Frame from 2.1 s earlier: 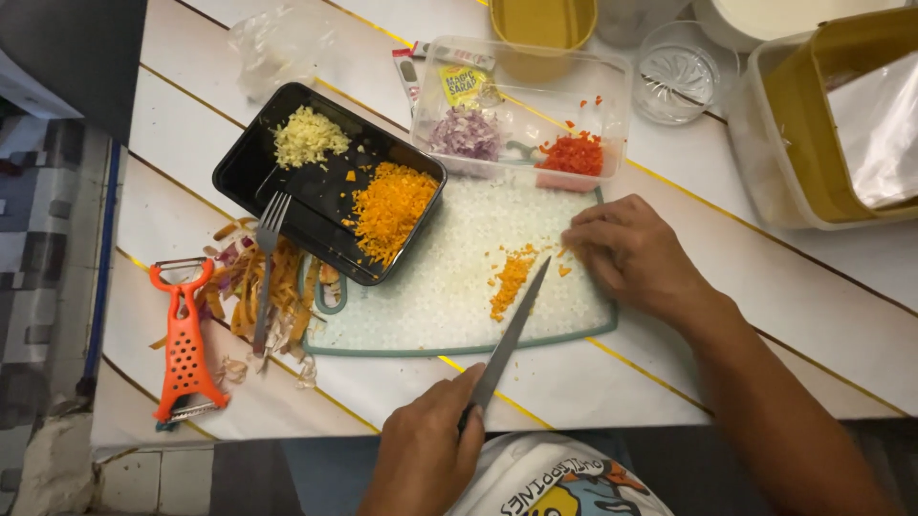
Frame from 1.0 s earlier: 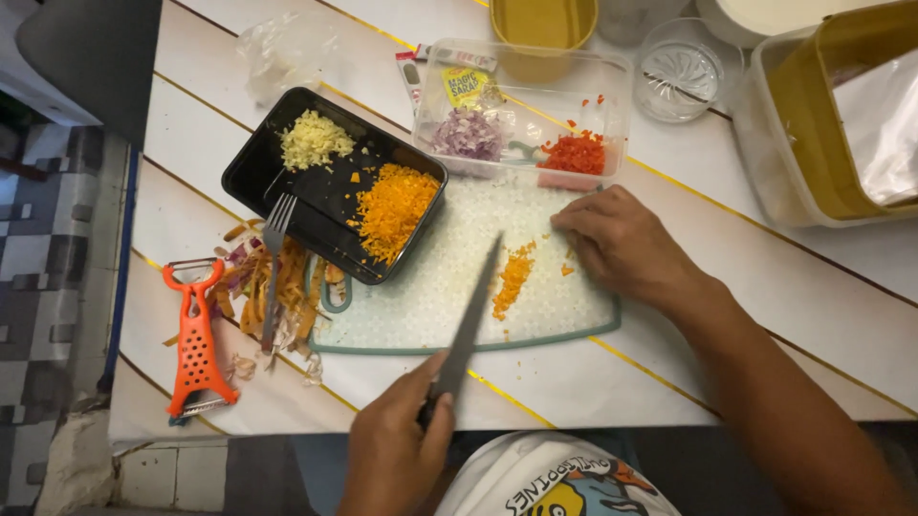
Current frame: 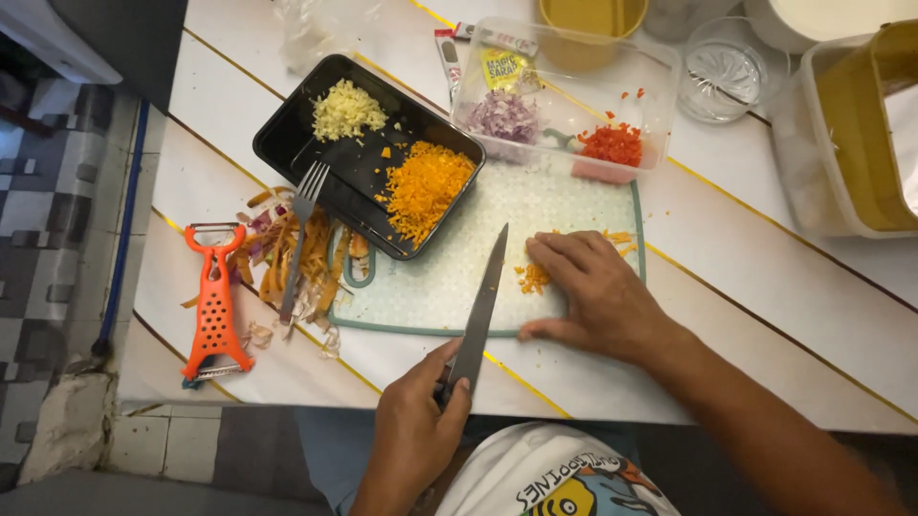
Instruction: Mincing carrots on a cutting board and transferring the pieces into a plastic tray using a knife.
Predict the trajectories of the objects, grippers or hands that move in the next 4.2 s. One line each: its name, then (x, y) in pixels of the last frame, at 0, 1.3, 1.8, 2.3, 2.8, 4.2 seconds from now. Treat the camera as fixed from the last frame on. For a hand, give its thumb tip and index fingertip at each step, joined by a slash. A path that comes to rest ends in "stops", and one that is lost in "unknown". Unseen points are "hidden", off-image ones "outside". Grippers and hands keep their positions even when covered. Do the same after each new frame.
kitchen knife with black handle: (468, 361) (495, 367) (423, 349) (368, 304) (348, 317) (444, 347)
small pile of minced carrot: (536, 274) (529, 270) (464, 223) (404, 187) hidden hidden
left hand: (462, 381)/(462, 337) (490, 390)/(489, 350) (418, 378)/(418, 324) (363, 318)/(365, 272) (339, 327)/(340, 287) (434, 368)/(436, 329)
right hand: (520, 338)/(529, 247) (528, 277)/(522, 259) (459, 231)/(450, 211) (464, 205)/(395, 178) (452, 202)/(396, 169) (630, 222)/(604, 199)

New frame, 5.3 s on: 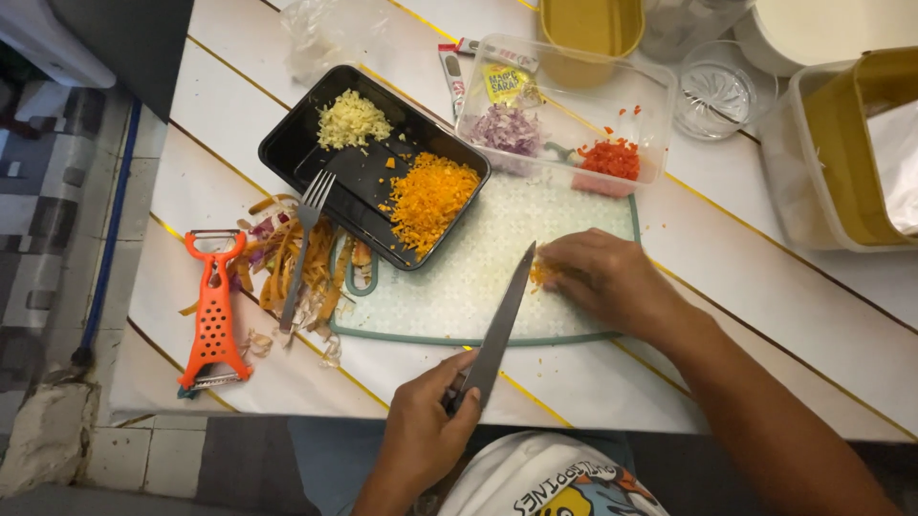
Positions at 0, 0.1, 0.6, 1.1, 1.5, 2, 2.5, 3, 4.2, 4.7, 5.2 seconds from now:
kitchen knife with black handle: (485, 370) (483, 369) (494, 369) (496, 371) (491, 378) (376, 332) (370, 330) (395, 381) (466, 358) (488, 362) (483, 358)
small clump of minced carrot: (541, 272) (543, 270) (544, 269) (506, 249) (471, 231) (420, 206) hidden hidden hidden hidden hidden
left hand: (473, 393)/(475, 351) (471, 391)/(474, 352) (485, 391)/(488, 349) (486, 395)/(493, 355) (479, 403)/(488, 362) (370, 357)/(369, 306) (358, 348)/(361, 307) (376, 423)/(387, 370) (455, 376)/(463, 338) (472, 386)/(479, 347) (472, 377)/(481, 338)
right hand: (546, 282)/(540, 257) (555, 294)/(553, 244) (544, 307)/(546, 246) (536, 280)/(531, 267) (534, 280)/(531, 272) (436, 202)/(414, 195) (479, 212)/(421, 183) (523, 184)/(500, 167) (585, 279)/(578, 237) (602, 280)/(594, 268) (575, 253)/(565, 238)

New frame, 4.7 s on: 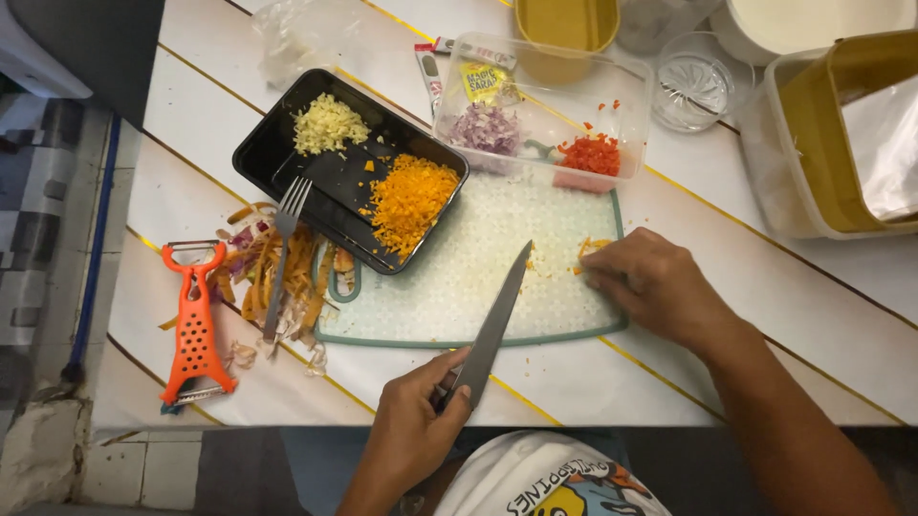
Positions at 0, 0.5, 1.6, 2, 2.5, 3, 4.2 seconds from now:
kitchen knife with black handle: (479, 364) (473, 361) (484, 372) (489, 362) (482, 362) (504, 374) (370, 339)
left hand: (463, 389)/(470, 349) (462, 380)/(471, 340) (473, 391)/(479, 353) (479, 381)/(484, 342) (471, 384)/(477, 345) (489, 398)/(502, 358) (357, 359)/(360, 318)
right hand: (591, 277)/(583, 265) (563, 251)/(552, 235) (565, 275)/(556, 257) (570, 275)/(567, 260) (557, 305)/(561, 247) (554, 276)/(549, 265) (456, 239)/(392, 227)

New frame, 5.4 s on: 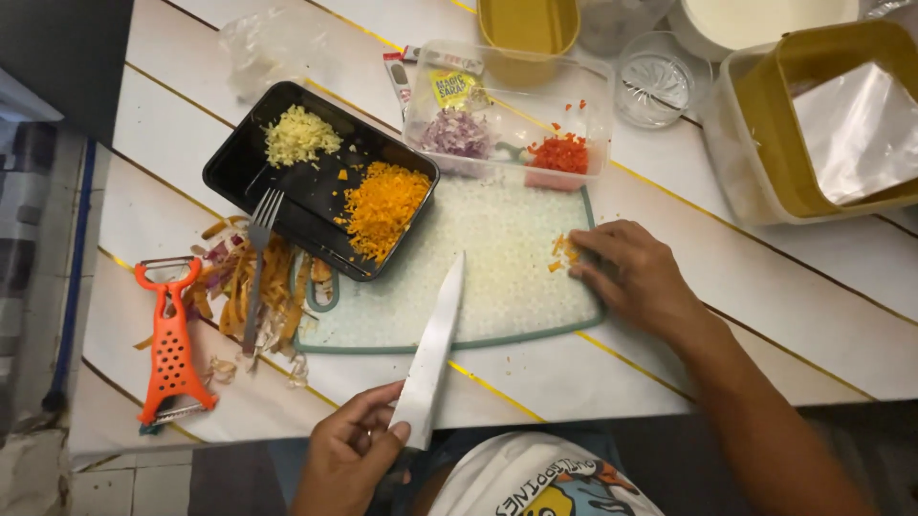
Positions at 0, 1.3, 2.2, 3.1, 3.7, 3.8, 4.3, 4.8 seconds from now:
kitchen knife with black handle: (420, 391) (431, 384) (484, 374) (470, 373) (489, 346) (493, 340) (501, 332) (511, 327)
bunch of thin carrot strips: (564, 254) (543, 255) (547, 257) (545, 255) (542, 257) (540, 256) (538, 255) hidden
left hand: (403, 422)/(407, 386) (420, 413)/(421, 376) (471, 397)/(473, 364) (464, 396)/(458, 357) (480, 383)/(483, 337) (481, 383)/(486, 334) (478, 385)/(502, 319) (495, 384)/(511, 321)
right hand: (575, 269)/(572, 235) (550, 269)/(549, 236) (546, 265)/(545, 244) (542, 275)/(545, 241) (548, 260)/(547, 249) stops

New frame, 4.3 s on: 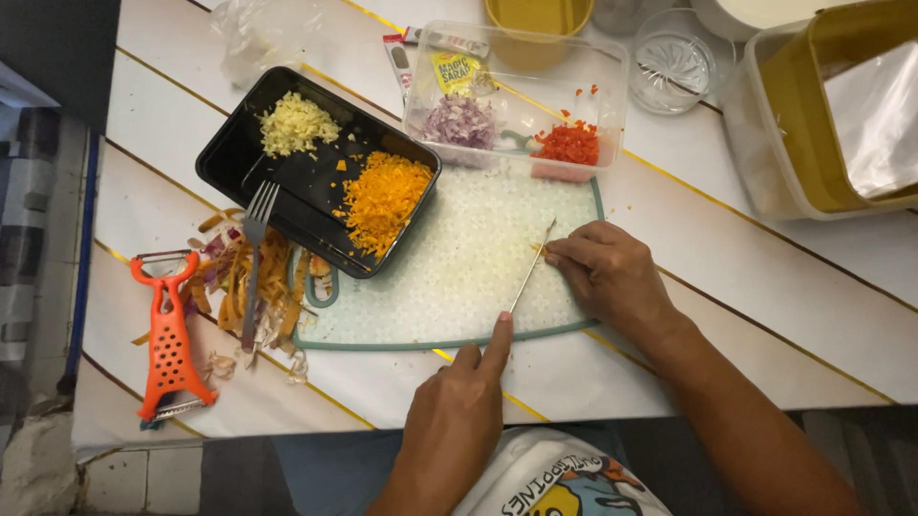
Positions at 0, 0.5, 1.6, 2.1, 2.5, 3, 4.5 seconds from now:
kitchen knife with black handle: (502, 331) (512, 326) (514, 332) (521, 328) (520, 326) (527, 330) (533, 327)
left hand: (477, 385)/(503, 317) (496, 384)/(512, 320) (493, 386)/(511, 319) (501, 387)/(520, 320) (504, 382)/(518, 317) (504, 389)/(526, 317) (514, 381)/(532, 317)
right hand: (549, 253)/(551, 248) (552, 254)/(552, 249) (561, 258)/(558, 253) (562, 257)/(562, 257) (564, 259)/(564, 256) (567, 260)/(567, 260) (580, 262)/(574, 263)

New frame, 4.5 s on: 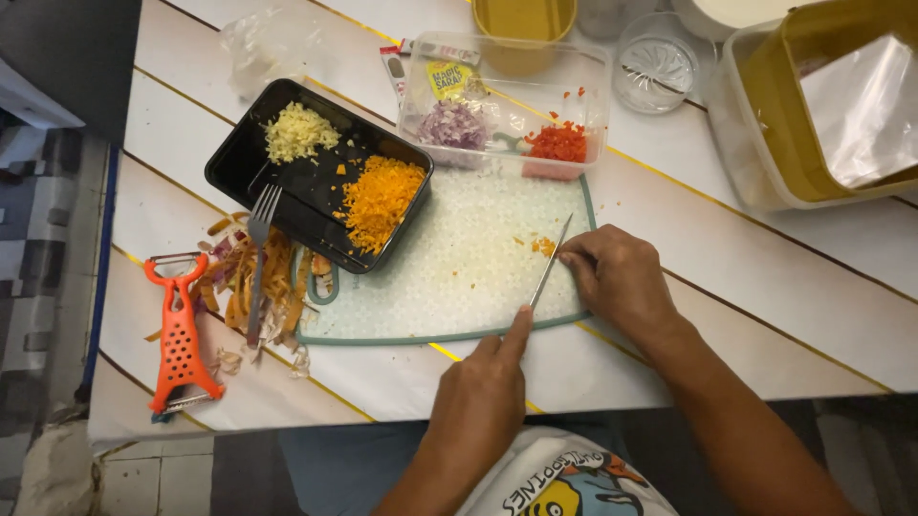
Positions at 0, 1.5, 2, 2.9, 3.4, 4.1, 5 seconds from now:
kitchen knife with black handle: (524, 318) (519, 328) (448, 324) (483, 327) (493, 338) (505, 345) (371, 348)
bunch of thin carrot strips: (545, 247) (543, 246) (543, 246) (548, 247) (545, 248) (542, 251) (400, 213)
left hand: (506, 371)/(523, 308) (503, 380)/(517, 320) (442, 379)/(447, 319) (470, 382)/(480, 317) (482, 367)/(488, 313) (494, 365)/(503, 313) (362, 376)/(362, 308)
right hand: (569, 255)/(564, 257) (581, 273)/(577, 245) (561, 246)/(556, 226) (565, 248)/(552, 229) (526, 282)/(540, 227) (545, 256)/(542, 237) (399, 220)/(386, 212)

